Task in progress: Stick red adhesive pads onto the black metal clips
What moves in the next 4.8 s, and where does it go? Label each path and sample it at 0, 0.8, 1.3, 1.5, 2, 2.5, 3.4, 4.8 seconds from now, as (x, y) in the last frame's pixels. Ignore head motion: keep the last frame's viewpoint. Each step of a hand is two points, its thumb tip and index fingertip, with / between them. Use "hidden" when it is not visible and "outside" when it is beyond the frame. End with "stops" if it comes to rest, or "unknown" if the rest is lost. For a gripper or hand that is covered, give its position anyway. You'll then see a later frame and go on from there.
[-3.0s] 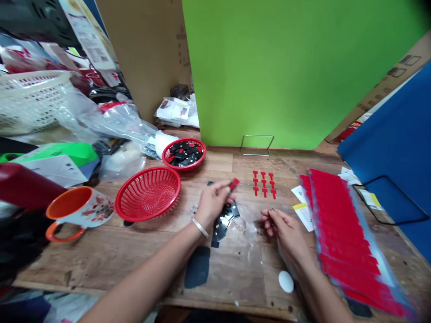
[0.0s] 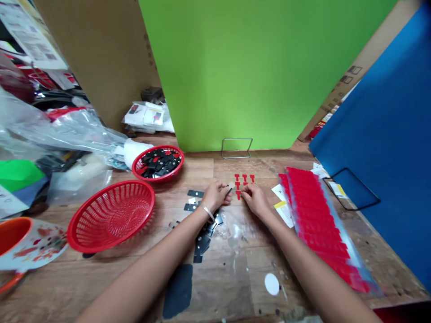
black metal clip: (228, 190) (233, 185) (233, 186) (234, 183) (237, 216) stops
red T-shaped adhesive pad: (238, 194) (239, 194) (245, 194) (248, 194) (243, 215) stops
left hand: (230, 186)/(230, 189) (236, 185)/(233, 184) (235, 184)/(234, 185) (238, 188)/(235, 186) (242, 223)/(241, 212) (241, 225)/(242, 213) (241, 225)/(243, 213) (245, 227)/(245, 214)
right hand: (246, 192)/(243, 194) (242, 192)/(239, 194) (248, 191)/(249, 192) (250, 195)/(253, 193) (243, 215)/(249, 213) (242, 218)/(247, 215) stops

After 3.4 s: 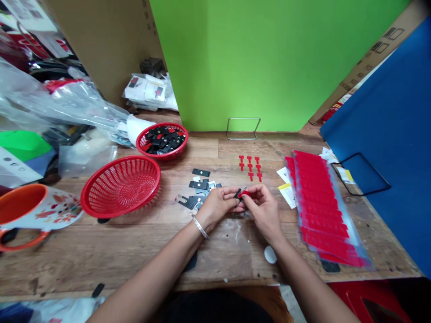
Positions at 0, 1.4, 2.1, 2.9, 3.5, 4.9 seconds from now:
black metal clip: (238, 194) (241, 192) (243, 194) (243, 196) (188, 148) (164, 141)
black metal clip: (201, 172) (201, 172) (201, 172) (201, 172) (201, 172) (231, 196)
red T-shaped adhesive pad: (244, 193) (244, 193) (245, 190) (246, 190) (188, 144) hidden
left hand: (244, 202)/(246, 191) (248, 203)/(249, 192) (249, 196)/(250, 191) (249, 199)/(250, 194) (186, 150)/(190, 145) (234, 200)/(230, 197)
right hand: (245, 195)/(249, 193) (246, 195)/(250, 193) (253, 191)/(252, 191) (248, 192)/(256, 183) (250, 192)/(245, 196) (238, 205)/(241, 202)

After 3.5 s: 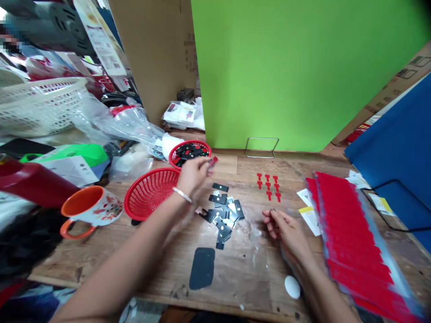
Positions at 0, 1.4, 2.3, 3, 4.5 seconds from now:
black metal clip: (212, 162) (192, 156) stops
black metal clip: (221, 187) (252, 212) (266, 190) (267, 192) (264, 217)
red T-shaped adhesive pad: (278, 196) (278, 196) (280, 198) (283, 198) (269, 219)
left hand: (213, 165)/(216, 161) (255, 217)/(251, 213) (271, 186)/(270, 189) (270, 188)/(268, 188) (272, 228)/(270, 216)
right hand: (271, 211)/(264, 214) (259, 222)/(261, 220) (284, 195)/(281, 196) (288, 197)/(287, 197) (272, 219)/(276, 218)

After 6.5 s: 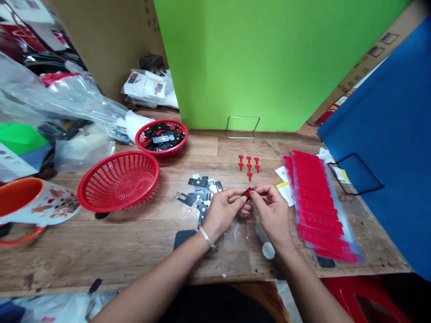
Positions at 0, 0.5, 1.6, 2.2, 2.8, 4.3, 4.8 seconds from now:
black metal clip: (246, 194) (247, 195) (246, 202) (169, 132) hidden hidden hidden
red T-shaped adhesive pad: (249, 190) (249, 191) (248, 199) hidden hidden hidden hidden
left hand: (250, 197)/(252, 192) (252, 199)/(251, 193) (251, 204)/(251, 201) (179, 138)/(177, 130) (203, 189)/(206, 180) (215, 211)/(216, 188) (220, 204)/(218, 186)
right hand: (255, 192)/(256, 193) (254, 191)/(255, 192) (250, 191)/(248, 201) (256, 195)/(249, 198) (243, 209)/(244, 192) stops

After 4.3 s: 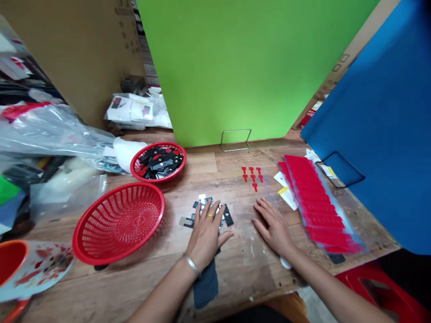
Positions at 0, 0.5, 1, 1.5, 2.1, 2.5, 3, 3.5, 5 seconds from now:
black metal clip: (228, 216) (228, 216) (234, 221) (248, 229) (240, 227) (244, 194) (245, 184) (245, 185) (258, 204)
red T-shaped adhesive pad: (255, 187) (255, 187) (255, 187) (255, 187) (255, 187) (255, 187) (255, 189) (260, 188) (263, 203)
pile of black metal clips: (207, 215) (215, 215) (214, 218) (222, 222) stops
left hand: (229, 232)/(226, 207) (233, 223)/(228, 205) (230, 222)/(233, 217) (244, 229)/(247, 226) (248, 222)/(242, 224) (249, 193)/(246, 194) (250, 184)/(248, 183) (251, 184)/(249, 183) (268, 213)/(264, 201)
right hand: (257, 221)/(254, 207) (258, 222)/(255, 208) (260, 225)/(255, 209) (258, 230)/(253, 234) (260, 220)/(257, 224) (259, 186)/(256, 186) (258, 187)/(255, 187) (265, 185)/(265, 187) (265, 205)/(269, 202)

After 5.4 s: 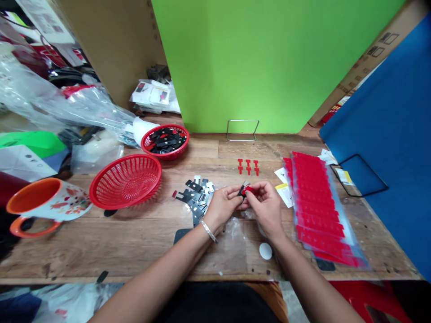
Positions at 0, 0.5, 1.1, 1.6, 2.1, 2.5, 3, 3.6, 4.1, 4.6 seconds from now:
black metal clip: (242, 190) (243, 190) (242, 191) (244, 192) (244, 196) (194, 151) hidden hidden hidden hidden
black metal clip: hidden hidden hidden hidden hidden hidden hidden (214, 199) (219, 203) (219, 209)
red T-shaped adhesive pad: (247, 189) (247, 189) (244, 187) (245, 188) (244, 190) (193, 146) hidden hidden hidden hidden
left hand: (249, 198)/(249, 187) (250, 197)/(248, 188) (249, 193)/(248, 188) (251, 194)/(249, 189) (249, 196)/(249, 192) (196, 153)/(197, 149) (189, 176)/(192, 175) (206, 194)/(208, 197) (221, 207)/(220, 207) (218, 213)/(218, 217)
right hand: (248, 191)/(253, 189) (247, 192)/(251, 189) (253, 188)/(252, 188) (251, 187)/(253, 189) (246, 189)/(248, 190) (252, 188)/(246, 190) (244, 196)/(240, 201) (232, 203)/(226, 203) (223, 211)/(227, 200) (228, 216)/(217, 206)

